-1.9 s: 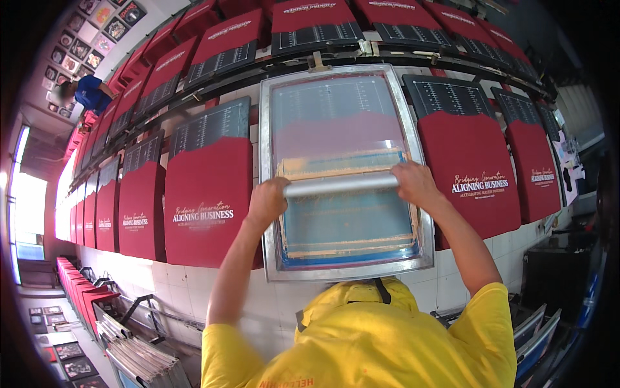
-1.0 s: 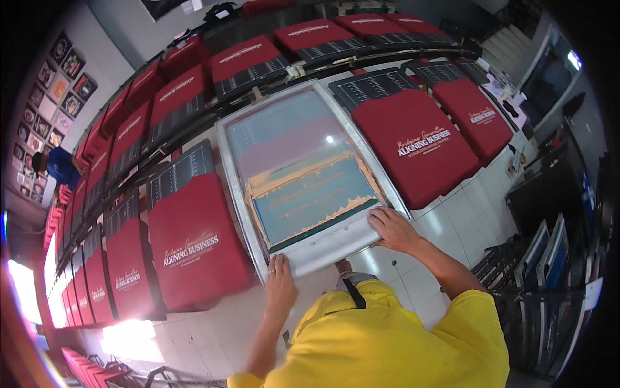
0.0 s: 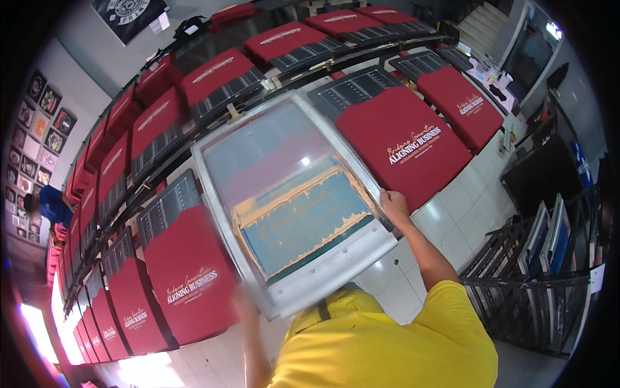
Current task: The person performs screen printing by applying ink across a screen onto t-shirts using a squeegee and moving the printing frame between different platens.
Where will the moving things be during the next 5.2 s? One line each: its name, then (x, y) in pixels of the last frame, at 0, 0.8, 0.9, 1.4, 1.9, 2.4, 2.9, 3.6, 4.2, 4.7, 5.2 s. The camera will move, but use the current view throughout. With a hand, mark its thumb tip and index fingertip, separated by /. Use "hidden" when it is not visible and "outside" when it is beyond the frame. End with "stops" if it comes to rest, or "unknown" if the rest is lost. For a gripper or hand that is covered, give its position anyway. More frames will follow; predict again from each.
aluminum screen printing frame: (289, 194) (214, 250) (204, 254) (193, 250) (191, 252) (190, 257) stops
silver-handled squeegee: (331, 265) (331, 265) (331, 265) (331, 265) (331, 265) (277, 291) (273, 281) (263, 270) (275, 288) (281, 291) (284, 302)
left hand: (244, 284)/(250, 283) (183, 324)/(188, 323) (176, 324)/(181, 323) (170, 317)/(175, 316) (171, 319)/(175, 318) (185, 346)/(179, 334) (184, 337)/(182, 327) (171, 304)/(170, 295) (179, 330)/(178, 320) (198, 345)/(190, 330) (173, 323)/(177, 321)
right hand: (385, 191)/(385, 200) (306, 259)/(312, 264) (294, 263)/(298, 267) (273, 263)/(278, 266) (272, 265)/(276, 267) (254, 321)/(238, 304) (248, 311)/(234, 302) (233, 279)/(224, 272) (246, 305)/(233, 299) (250, 328)/(241, 310) (269, 267)/(275, 264)

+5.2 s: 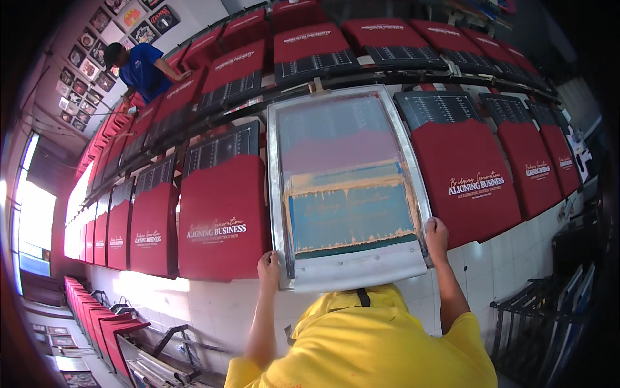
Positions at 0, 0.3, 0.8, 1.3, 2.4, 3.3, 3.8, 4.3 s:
aluminum screen printing frame: (343, 179) (341, 180) (267, 195) (228, 203) (219, 202) (221, 206) (224, 203) (227, 204)
silver-handled squeegee: (359, 269) (359, 269) (359, 269) (359, 269) (359, 269) (231, 239) (232, 213) (234, 210)
left hand: (274, 253)/(275, 252) (270, 252)/(272, 249) (208, 261)/(213, 260) (183, 259)/(188, 260) (174, 257)/(177, 256) (222, 290)/(232, 298) (226, 293)/(230, 300) (227, 293)/(229, 301)
right hand: (432, 218)/(430, 218) (436, 221)/(434, 221) (368, 243)/(370, 241) (307, 243)/(311, 247) (282, 250)/(288, 241) (231, 251)/(221, 241) (233, 220)/(226, 215) (236, 218)/(228, 208)

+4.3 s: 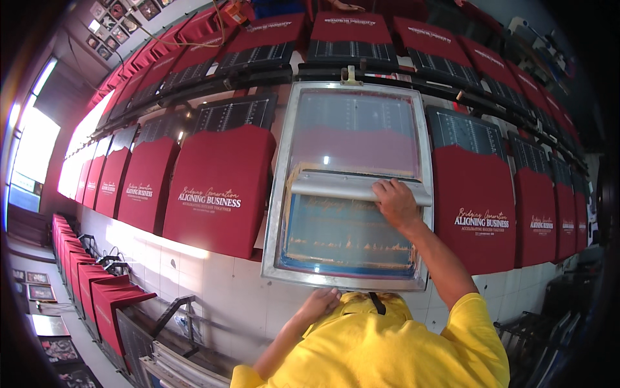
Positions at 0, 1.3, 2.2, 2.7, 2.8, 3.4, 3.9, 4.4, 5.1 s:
aluminum screen printing frame: (354, 178) (354, 180) (354, 180) (354, 180) (354, 180) (354, 180) (350, 177) (320, 176) (215, 173)
silver-handled squeegee: (358, 188) (347, 251) (352, 225) (351, 219) (351, 243) (347, 259) (223, 248) stops
left hand: (335, 288)/(338, 298) (292, 256)/(299, 247) (293, 230)/(301, 218) (287, 227)/(295, 215) (286, 248)/(296, 236) (297, 276)/(298, 254) (269, 235)/(263, 230) (237, 233)/(238, 231) (166, 217)/(170, 218)
right hand: (379, 201)/(377, 188) (395, 267)/(393, 257) (408, 233)/(405, 224) (412, 235)/(409, 225) (408, 258)/(406, 245) (392, 282)/(404, 264) (432, 239)/(429, 241) (414, 252)/(411, 260) (295, 239)/(296, 244)

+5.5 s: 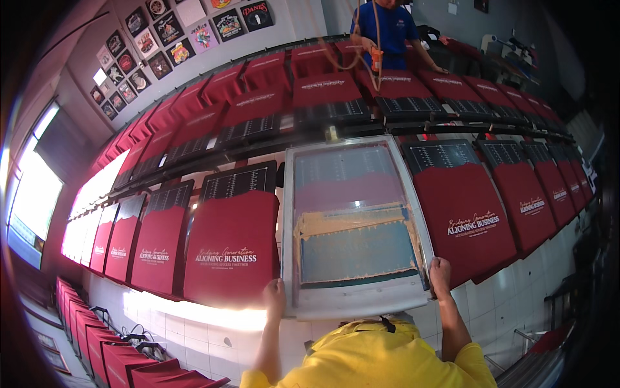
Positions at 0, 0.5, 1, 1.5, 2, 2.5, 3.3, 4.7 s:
silver-handled squeegee: (362, 298) (362, 298) (358, 297) (360, 284) (354, 240) (353, 232) (360, 281) (353, 239)
left hand: (280, 280)/(280, 282) (282, 280)/(282, 282) (325, 328)/(326, 333) (357, 318)/(365, 319) (356, 316)/(359, 326) (353, 318)/(356, 325) (355, 323)/(355, 324) (303, 247)/(308, 238)
right hand: (435, 259)/(432, 265) (431, 258)/(430, 261) (384, 314)/(380, 294) (378, 291)/(375, 280) (371, 244)/(369, 238) (370, 237)/(368, 228) (377, 284)/(376, 275) (401, 234)/(398, 230)

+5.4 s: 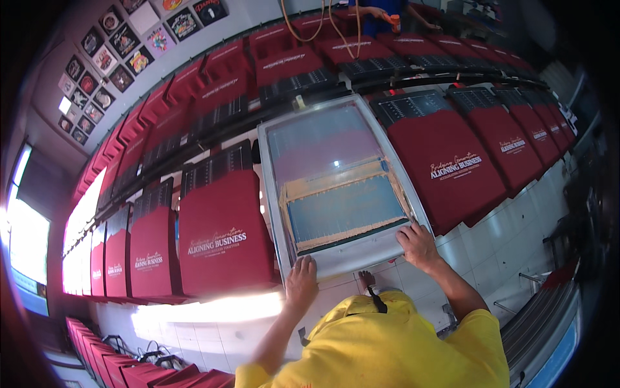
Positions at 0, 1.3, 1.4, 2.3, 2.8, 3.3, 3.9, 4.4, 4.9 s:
aluminum screen printing frame: (334, 182) (331, 182) (326, 182) (224, 219) (226, 215) stops
silver-handled squeegee: (355, 253) (332, 268) (332, 268) (332, 268) (332, 268) (332, 268) (282, 279) (287, 292) (270, 243)
left hand: (310, 276)/(311, 261) (257, 247)/(272, 254) (251, 250)/(264, 257) (179, 273)/(187, 280) (182, 271)/(189, 275) (185, 274)/(189, 277) (194, 301)/(196, 288) (196, 299)/(198, 288) (190, 254)/(192, 243)
right hand: (402, 249)/(401, 237) (420, 204)/(418, 216) (417, 207)/(415, 218) (304, 247)/(307, 253) (303, 244)/(307, 249) (302, 244)/(307, 248) (275, 294)/(258, 274) (268, 289)/(261, 280) (259, 232)/(255, 230)

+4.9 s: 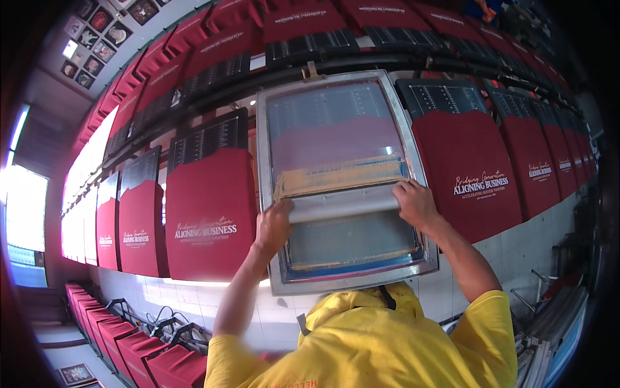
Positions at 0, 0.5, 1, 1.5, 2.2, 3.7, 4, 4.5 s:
aluminum screen printing frame: (340, 175) (340, 175) (340, 175) (340, 169) (288, 179) (224, 192) (210, 201) (205, 204)
silver-handled squeegee: (344, 204) (350, 230) (344, 255) (335, 264) (335, 264) (335, 264) (268, 263) (275, 245)
left hand: (286, 223)/(292, 207) (288, 260)/(295, 246) (301, 292)/(301, 271) (258, 253)/(262, 259) (218, 258)/(222, 255) (176, 254)/(180, 255) (178, 282)/(182, 280) (215, 292)/(228, 296)
right hand: (404, 201)/(400, 198) (415, 242)/(409, 233) (395, 284)/(406, 257) (429, 224)/(425, 224) (395, 237)/(393, 243) (299, 241)/(305, 240) (237, 285)/(229, 267) (227, 273)/(219, 263)

